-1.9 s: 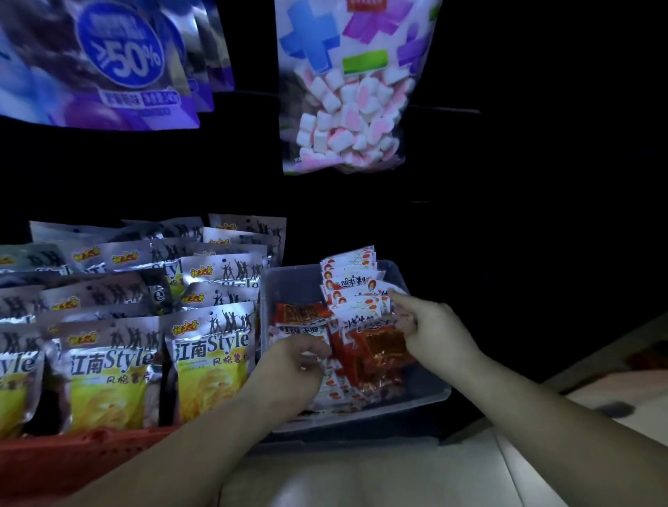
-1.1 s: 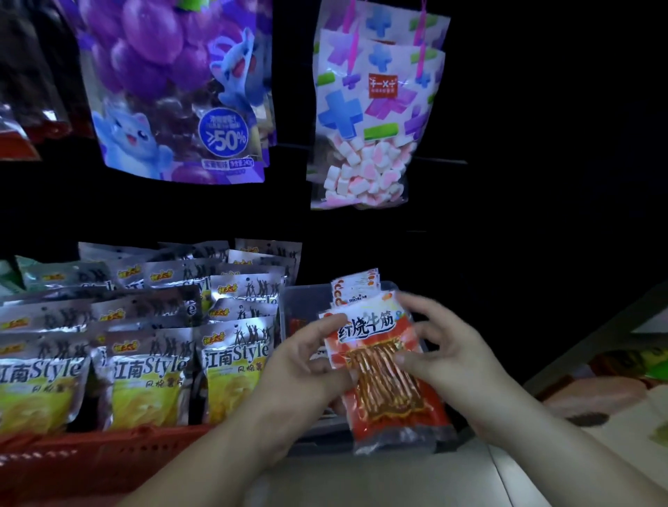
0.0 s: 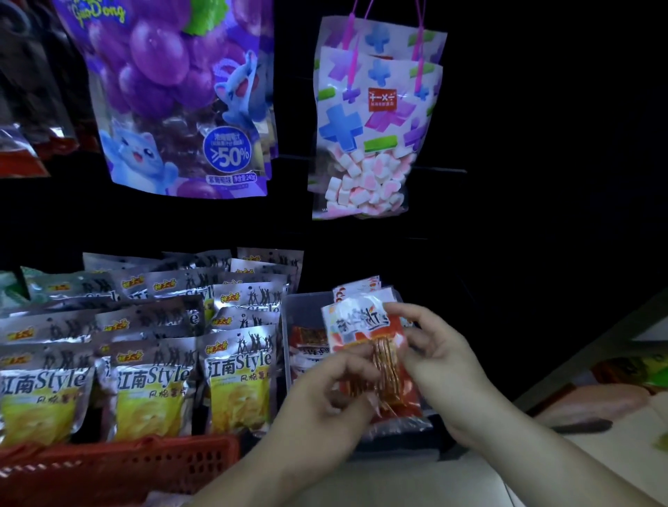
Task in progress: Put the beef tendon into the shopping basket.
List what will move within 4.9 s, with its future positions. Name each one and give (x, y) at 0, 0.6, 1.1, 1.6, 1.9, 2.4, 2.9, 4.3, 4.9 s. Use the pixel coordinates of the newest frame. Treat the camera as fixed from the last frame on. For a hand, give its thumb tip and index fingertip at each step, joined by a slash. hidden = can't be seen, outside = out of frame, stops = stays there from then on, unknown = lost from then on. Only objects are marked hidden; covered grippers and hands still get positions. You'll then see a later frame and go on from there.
red and white beef tendon packet: (374, 364) (376, 364) (376, 349) (391, 353) (385, 400) (394, 409) (397, 399) stops
red and white beef tendon packet: hidden hidden hidden (381, 361) (381, 361) (381, 361) (373, 365) (350, 370) (350, 357)
left hand: (375, 398)/(381, 386) (367, 367)/(358, 334) (371, 364)/(371, 336) (355, 368)/(368, 342) (364, 396)/(376, 376) (347, 381)/(364, 370) (335, 372)/(351, 361) (329, 362)/(327, 326) (333, 365)/(334, 330)
right hand: (394, 345)/(381, 308) (386, 344)/(379, 311) (386, 328)/(384, 308) (410, 345)/(403, 342) (403, 398)/(394, 392) (400, 394)/(386, 390) (376, 370)/(376, 354) (356, 349)/(355, 330) (355, 340)/(353, 320)

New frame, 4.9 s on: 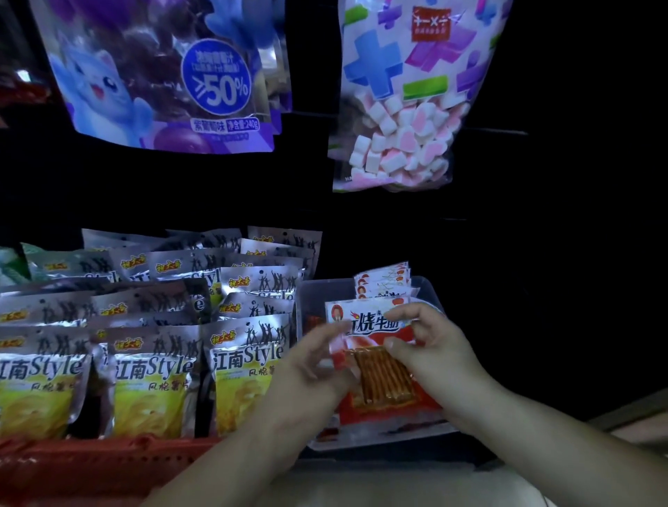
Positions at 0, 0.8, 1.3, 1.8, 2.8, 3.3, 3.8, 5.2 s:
red and white beef tendon packet: (380, 368) (403, 375) (530, 391) (486, 361) (416, 342) (423, 413) (417, 408) (417, 408)
red and white beef tendon packet: hidden hidden hidden hidden hidden (405, 363) (398, 364) (425, 392)
left hand: (355, 369)/(358, 327) (408, 427)/(379, 319) (476, 385)/(528, 336) (457, 342)/(471, 330) (395, 361)/(417, 338) (375, 376)/(389, 353) (359, 362)/(364, 335) (397, 347)/(399, 321)
right hand: (382, 340)/(381, 316) (405, 422)/(384, 289) (519, 380)/(529, 301) (486, 320)/(496, 276) (428, 334)/(426, 292) (466, 400)/(433, 403) (396, 340)/(410, 330) (425, 355)/(421, 322)

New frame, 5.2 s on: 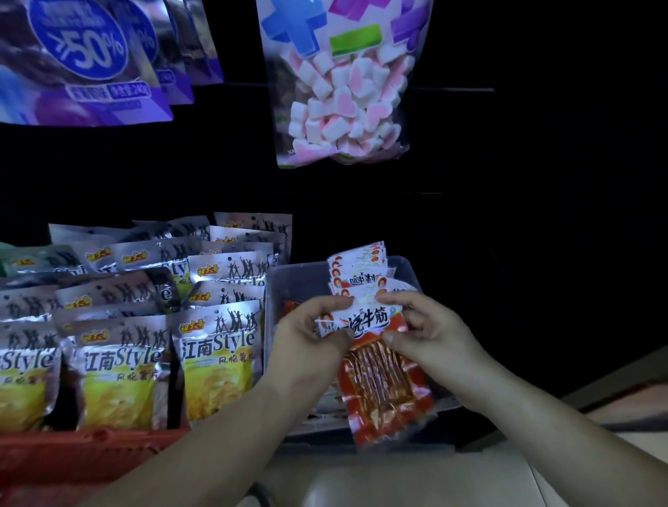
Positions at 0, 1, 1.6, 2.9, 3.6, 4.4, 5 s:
red and white beef tendon packet: (378, 374) (367, 314) (386, 355) (384, 345) (393, 395) stops
red and white beef tendon packet: hidden hidden hidden hidden (373, 338) (375, 337) (413, 369)
left hand: (352, 329)/(353, 301) (375, 358)/(386, 349) (354, 334)/(352, 294) (363, 359)/(370, 326) (343, 350)/(342, 316) (327, 334)/(327, 305) (379, 341)/(388, 318)
right hand: (384, 336)/(377, 301) (379, 314)/(380, 270) (394, 335)/(399, 274) (395, 323)/(398, 266) (393, 383)/(385, 371) (379, 306)/(377, 301) (402, 323)/(410, 316)

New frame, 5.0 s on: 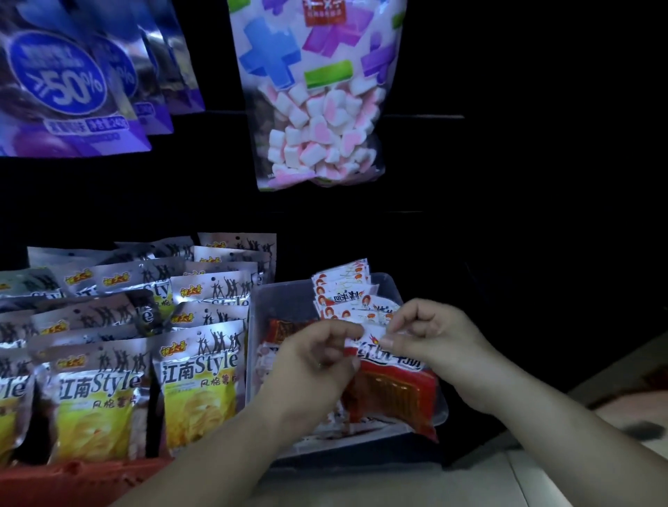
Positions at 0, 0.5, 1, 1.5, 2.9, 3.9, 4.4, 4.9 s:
red and white beef tendon packet: (390, 387) (389, 401) (369, 330) (368, 342) (392, 344) (379, 405) stops
red and white beef tendon packet: hidden hidden hidden hidden (356, 350) (353, 356) (351, 336) (354, 339)
left hand: (359, 359)/(367, 336) (355, 352)/(362, 323) (353, 366)/(350, 323) (363, 356)/(351, 313) (368, 392)/(397, 375) (319, 357)/(325, 337) (329, 353)/(334, 332) (382, 359)/(368, 302)
right hand: (380, 341)/(388, 333) (396, 362)/(385, 323) (391, 374)/(390, 310) (399, 363)/(384, 307) (385, 310)/(399, 295) (357, 337)/(356, 306) (367, 315)/(370, 309) (356, 332)/(360, 284)

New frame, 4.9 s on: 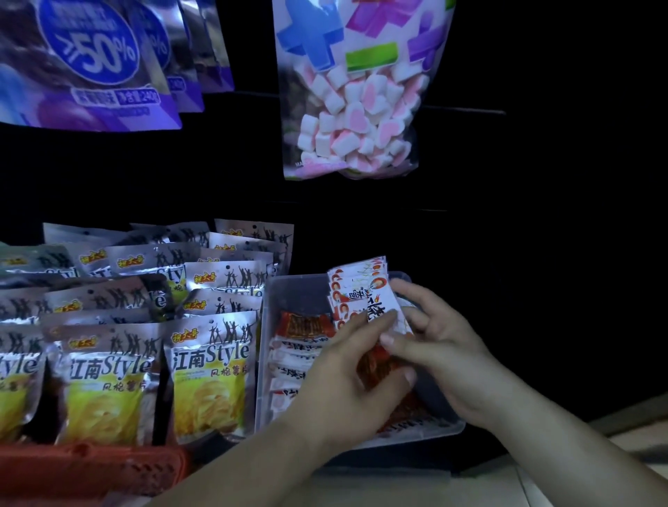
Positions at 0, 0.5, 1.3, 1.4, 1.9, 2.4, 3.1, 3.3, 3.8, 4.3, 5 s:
red and white beef tendon packet: (380, 343) (388, 377) (383, 329) (384, 328) (360, 336) (394, 382) (392, 374) (397, 380) (396, 414) stops
red and white beef tendon packet: hidden hidden hidden hidden hidden hidden (375, 347) (375, 347) (374, 353) (370, 352) (431, 408)
left hand: (407, 365)/(394, 304) (359, 340)/(363, 318) (366, 364)/(361, 322) (373, 371)/(361, 325) (376, 350)/(365, 306) (379, 376)/(376, 325) (348, 383)/(378, 372) (342, 374)/(365, 359) (333, 364)/(350, 348) (328, 356)/(344, 341) (388, 360)/(392, 325)
right hand: (380, 334)/(385, 284) (400, 352)/(403, 311) (406, 368)/(396, 303) (407, 363)/(401, 303) (391, 375)/(371, 314) (413, 345)/(412, 304) (402, 338)/(395, 348) (409, 343)/(394, 343) (390, 340)/(384, 324) (382, 328)/(388, 327) (422, 363)/(423, 319)

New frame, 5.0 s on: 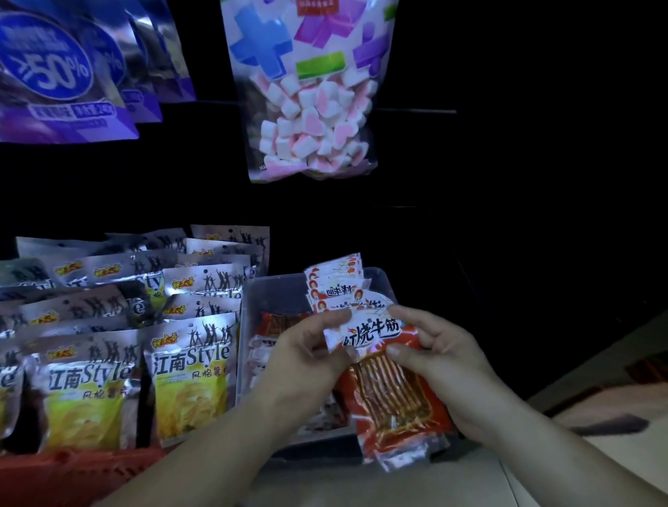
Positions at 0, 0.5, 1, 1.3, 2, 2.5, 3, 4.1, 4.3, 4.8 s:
red and white beef tendon packet: (388, 387) (367, 344) (364, 332) (361, 330) (377, 370) (362, 366) (371, 352) (369, 389) stops
red and white beef tendon packet: hidden hidden hidden hidden hidden hidden hidden (348, 347) (349, 344) (354, 329)
left hand: (354, 348)/(357, 314) (354, 360)/(352, 316) (366, 378)/(346, 311) (350, 349)/(340, 306) (354, 347)/(346, 287) (344, 351)/(344, 320) (334, 357)/(356, 353) (291, 357)/(305, 336) (295, 350)/(307, 330) (323, 336)/(315, 318)
right hand: (388, 349)/(387, 308) (379, 358)/(389, 289) (388, 375)/(384, 309) (380, 377)/(373, 304) (388, 342)/(385, 303) (390, 327)/(393, 301) (380, 314)/(369, 305) (353, 315)/(352, 311) (366, 317)/(365, 318) (370, 300)/(372, 301)

